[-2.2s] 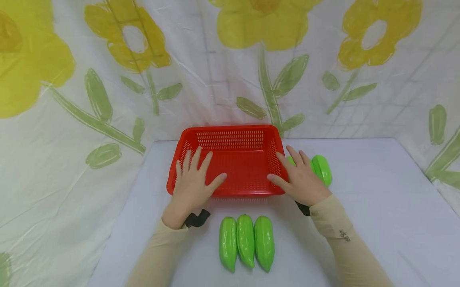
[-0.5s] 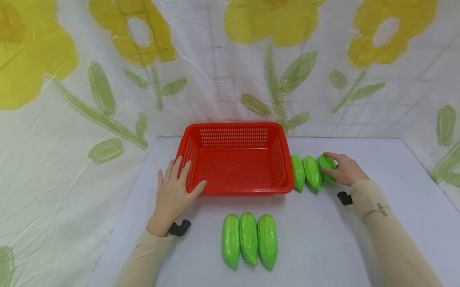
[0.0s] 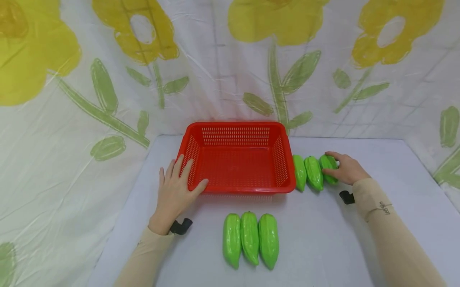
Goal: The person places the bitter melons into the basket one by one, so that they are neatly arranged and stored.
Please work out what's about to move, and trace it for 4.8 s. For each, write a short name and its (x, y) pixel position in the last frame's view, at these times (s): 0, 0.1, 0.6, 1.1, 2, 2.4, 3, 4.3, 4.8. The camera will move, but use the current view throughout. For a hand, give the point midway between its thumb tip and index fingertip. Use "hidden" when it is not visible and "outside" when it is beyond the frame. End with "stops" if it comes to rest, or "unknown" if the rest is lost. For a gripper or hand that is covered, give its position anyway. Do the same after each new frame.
green bitter melon: (329, 170) (329, 170) (331, 164) (330, 157) (296, 147) (276, 147) (249, 145) (204, 164) (200, 164)
right hand: (322, 162) (322, 162) (325, 156) (322, 149) (288, 138) (268, 138) (242, 138) (197, 159) (195, 157)

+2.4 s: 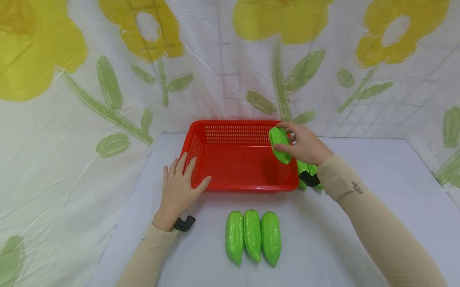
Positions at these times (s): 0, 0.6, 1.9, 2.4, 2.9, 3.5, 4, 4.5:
green bitter melon: (280, 145) (253, 144) (208, 162) stops
right hand: (272, 136) (245, 136) (201, 157) (198, 155) (200, 154) (201, 148) (210, 149) (220, 149)

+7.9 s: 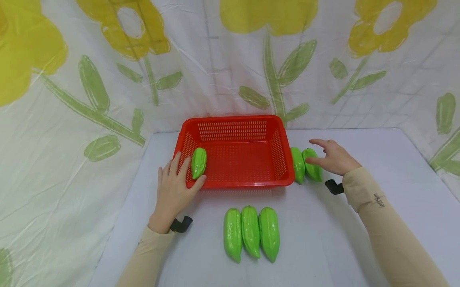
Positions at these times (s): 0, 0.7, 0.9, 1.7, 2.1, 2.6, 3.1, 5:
green bitter melon: (312, 165) (312, 165) (312, 165) (314, 166) (312, 165) (313, 165) (315, 166) (296, 147)
right hand: (304, 150) (305, 153) (304, 155) (306, 157) (305, 157) (305, 157) (308, 157) (289, 137)

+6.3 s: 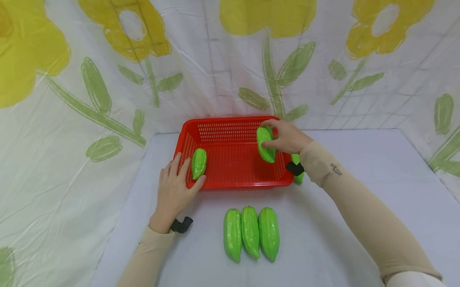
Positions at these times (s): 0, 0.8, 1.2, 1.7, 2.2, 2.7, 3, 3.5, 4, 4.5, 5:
green bitter melon: (266, 144) (245, 144) (234, 148) (225, 150) (216, 156) (213, 161) stops
right hand: (258, 135) (237, 136) (226, 140) (216, 143) (208, 150) (205, 154) (205, 155) (205, 157) (207, 156) (208, 155) (209, 151)

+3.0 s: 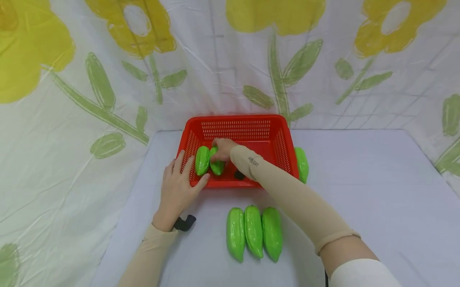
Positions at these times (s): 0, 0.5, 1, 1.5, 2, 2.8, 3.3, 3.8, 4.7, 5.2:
right hand: (208, 153) (209, 155) (210, 154) (211, 153) (212, 149) (216, 146) (225, 145) (234, 144) (250, 143) (258, 143)

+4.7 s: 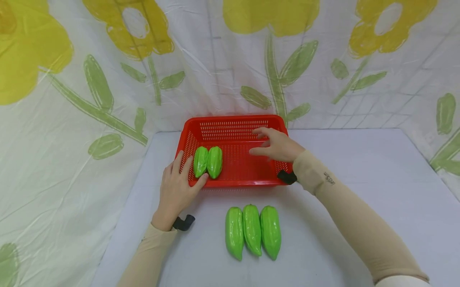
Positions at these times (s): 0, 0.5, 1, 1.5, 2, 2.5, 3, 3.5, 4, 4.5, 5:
right hand: (248, 143) (256, 142) (265, 142) (277, 140) (290, 141) (292, 151) (290, 155) stops

